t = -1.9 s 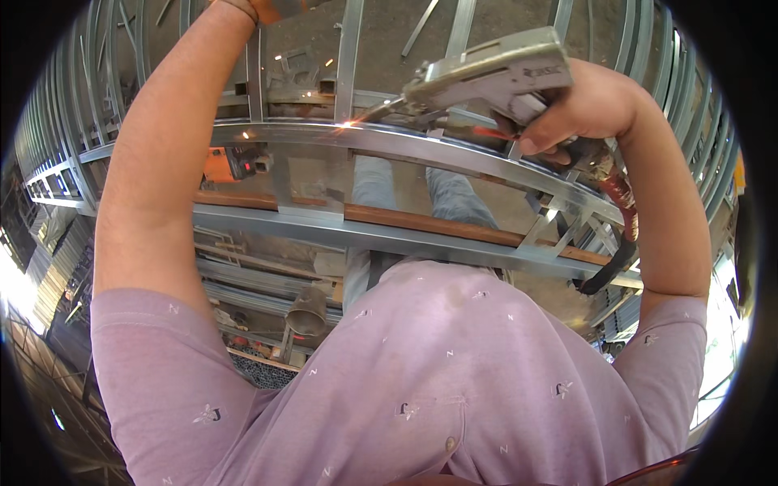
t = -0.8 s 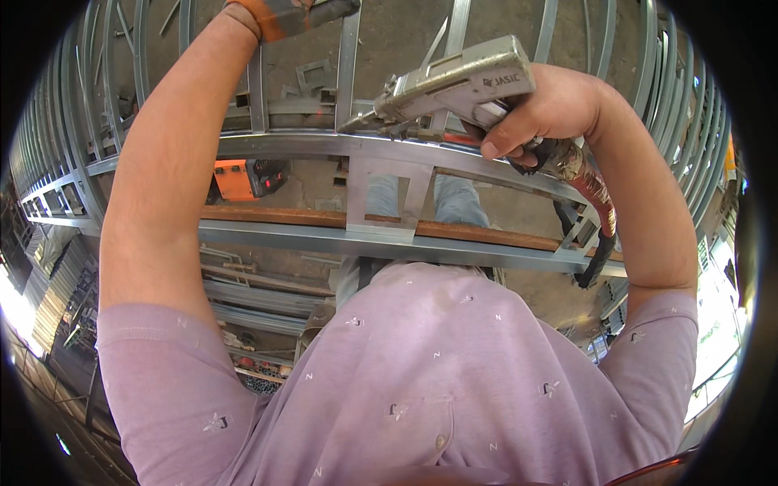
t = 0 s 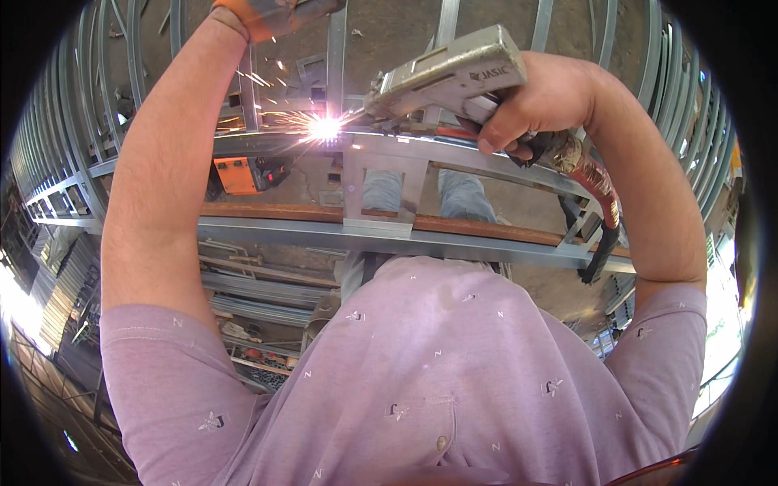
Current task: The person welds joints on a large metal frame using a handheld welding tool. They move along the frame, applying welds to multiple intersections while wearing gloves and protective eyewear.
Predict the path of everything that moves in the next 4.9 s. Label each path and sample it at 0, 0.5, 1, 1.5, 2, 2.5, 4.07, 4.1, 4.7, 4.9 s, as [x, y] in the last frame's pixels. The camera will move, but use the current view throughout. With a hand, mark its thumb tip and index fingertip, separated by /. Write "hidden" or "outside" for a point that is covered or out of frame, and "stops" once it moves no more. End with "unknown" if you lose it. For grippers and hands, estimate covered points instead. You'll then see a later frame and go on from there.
silver handheld laser welding gun: [452, 75] [458, 76] [466, 77] [506, 76] [351, 54] [352, 62] [359, 69] [360, 69] [372, 65] [386, 48]
right hand: [487, 149]/[484, 137] [493, 147]/[495, 137] [503, 148]/[504, 138] [525, 169]/[491, 116] [377, 142]/[372, 120] [379, 132]/[374, 116] [392, 140]/[389, 121] [393, 140]/[391, 122] [406, 137]/[403, 120] [416, 127]/[402, 103]

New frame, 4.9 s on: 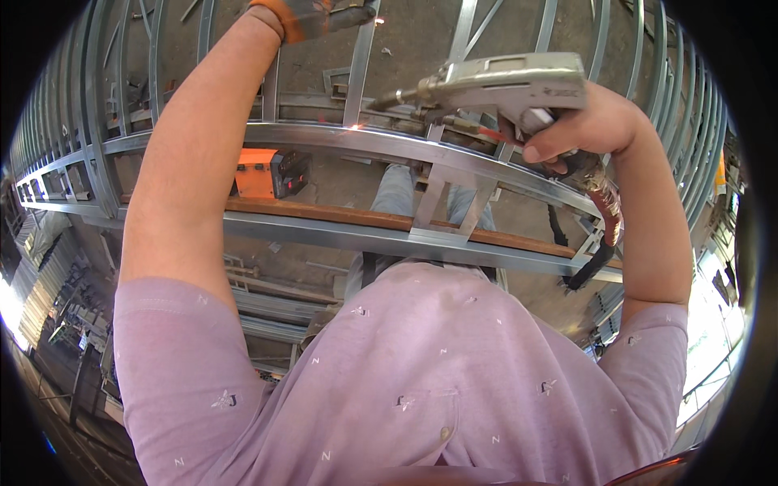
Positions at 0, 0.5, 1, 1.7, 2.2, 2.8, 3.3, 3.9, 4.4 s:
silver handheld laser welding gun: [508, 86] [400, 47] [371, 66] [372, 66] [373, 65] [376, 64] [380, 62] [390, 62] [545, 134]
left hand: [363, 11]/outside [278, 19]/outside [285, 23]/outside stops
right hand: [527, 155]/[509, 132] [429, 133]/[413, 112] [398, 130]/[395, 122] [399, 130]/[401, 121] [398, 130]/[403, 122] [405, 128]/[410, 121] [409, 127]/[414, 120] [419, 126]/[416, 118] [544, 212]/[526, 150]

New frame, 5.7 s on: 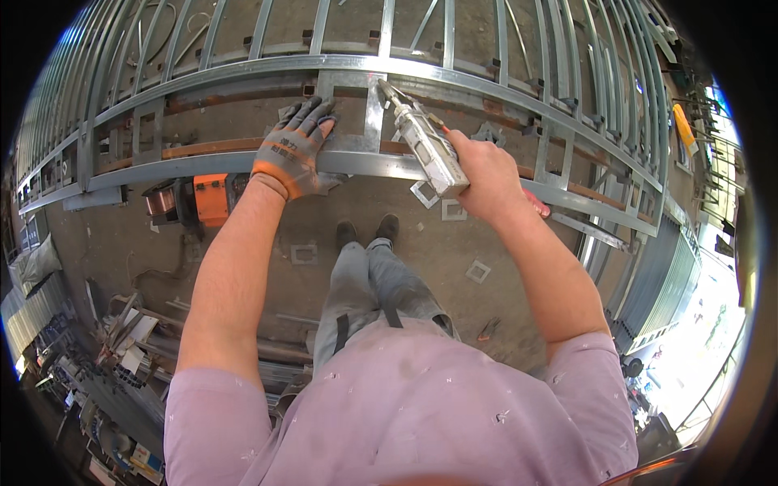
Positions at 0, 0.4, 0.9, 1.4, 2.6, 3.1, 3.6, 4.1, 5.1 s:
silver handheld laser welding gun: [425, 143] [422, 139] [421, 139] [423, 139] [433, 141] [446, 148] [383, 133] [377, 125] [374, 124]
left hand: [330, 169]/[330, 115] [335, 169]/[334, 109] [331, 158]/[335, 112] [339, 163]/[341, 109] [320, 148]/[334, 111] [319, 157]/[334, 111] [339, 165]/[328, 108] [327, 154]/[330, 115] [323, 144]/[326, 111]
right hand: [451, 179]/[450, 142] [446, 175]/[446, 137] [450, 176]/[449, 140] [447, 174]/[450, 142] [461, 176]/[458, 143] [465, 186]/[464, 147] [417, 163]/[412, 132] [409, 158]/[402, 124] [409, 160]/[404, 127]

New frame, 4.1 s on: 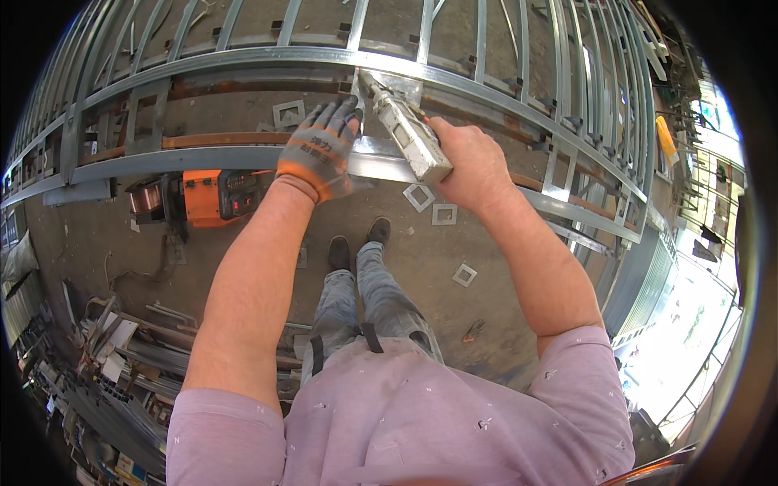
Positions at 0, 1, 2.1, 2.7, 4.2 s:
silver handheld laser welding gun: [406, 131] [404, 130] [419, 134] [454, 156] [428, 120]
left hand: [344, 155]/[349, 116] [342, 145]/[347, 111] [343, 153]/[348, 113] [345, 154]/[350, 115] [269, 134]/[253, 112]
right hand: [436, 167]/[431, 133] [437, 168]/[433, 136] [445, 172]/[444, 136] [474, 196]/[476, 162] [457, 155]/[447, 149]

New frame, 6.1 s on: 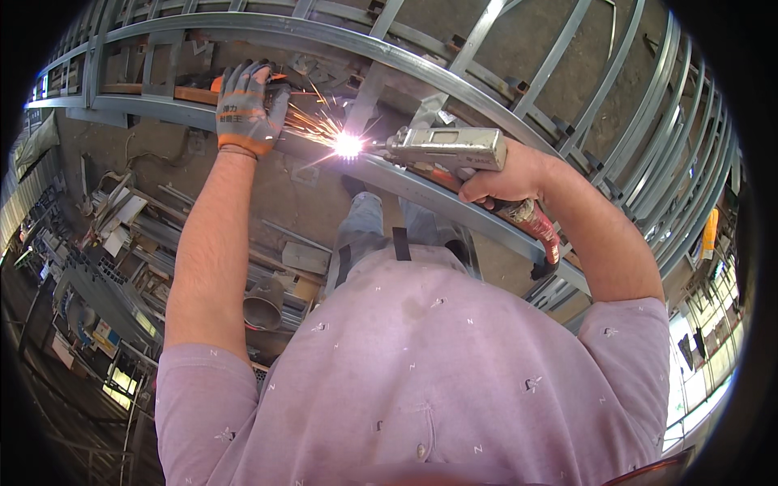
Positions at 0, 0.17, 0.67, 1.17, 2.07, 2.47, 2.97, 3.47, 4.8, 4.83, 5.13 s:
silver handheld laser welding gun: [450, 149] [450, 151] [489, 165] [489, 176] [489, 178] [490, 180] [493, 182] [516, 194] [587, 294] [586, 287] [575, 251]
left hand: [280, 88]/[271, 62] [282, 90]/[271, 65] [279, 90]/[269, 64] [275, 88]/[265, 63] [273, 89]/[265, 64] [273, 88]/[265, 64] [273, 88]/[264, 63] [272, 86]/[259, 61] [506, 221]/[539, 191] [506, 222]/[539, 190] [512, 223]/[543, 199]
right hand: [464, 198]/[449, 180] [465, 198]/[451, 180] [501, 217]/[480, 189] [505, 224]/[487, 200] [502, 224]/[491, 201] [504, 226]/[492, 201] [507, 228]/[494, 199] [520, 245]/[510, 217] [578, 311]/[591, 299] [578, 306]/[592, 292] [572, 275]/[584, 262]

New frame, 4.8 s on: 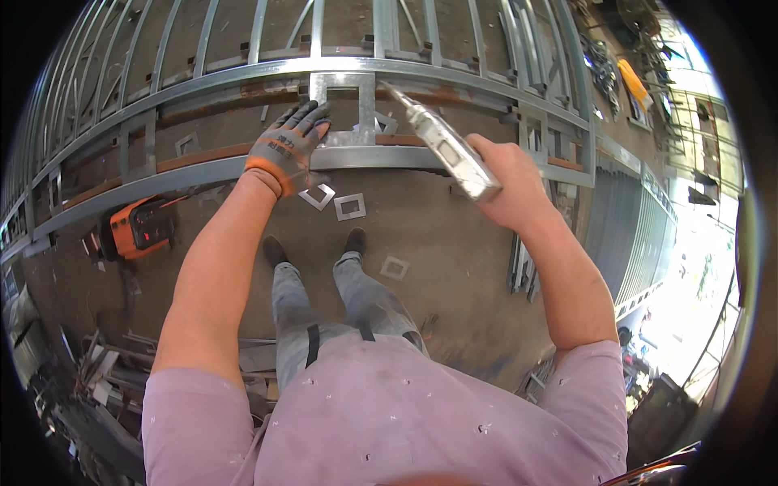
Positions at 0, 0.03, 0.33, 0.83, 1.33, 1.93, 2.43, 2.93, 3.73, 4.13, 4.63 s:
silver handheld laser welding gun: [450, 149] [439, 145] [385, 125] [371, 119] [373, 121] [377, 120] [372, 122] [374, 121] [375, 123] [390, 133] [403, 130]
left hand: [319, 174]/[322, 120] [319, 175]/[321, 121] [319, 169]/[325, 122] [330, 173]/[330, 119] [329, 168]/[332, 119] [329, 157]/[342, 121] [324, 161]/[335, 120] [323, 173]/[331, 121] [318, 173]/[328, 127] [313, 171]/[319, 130] [305, 169]/[319, 129]
right hand: [467, 182]/[463, 151] [460, 176]/[455, 144] [416, 152]/[412, 126] [401, 144]/[397, 119] [403, 148]/[397, 117] [407, 146]/[395, 111] [404, 146]/[397, 119] [404, 148]/[399, 118] [411, 150]/[403, 118] [427, 163]/[418, 130] [433, 158]/[434, 135]

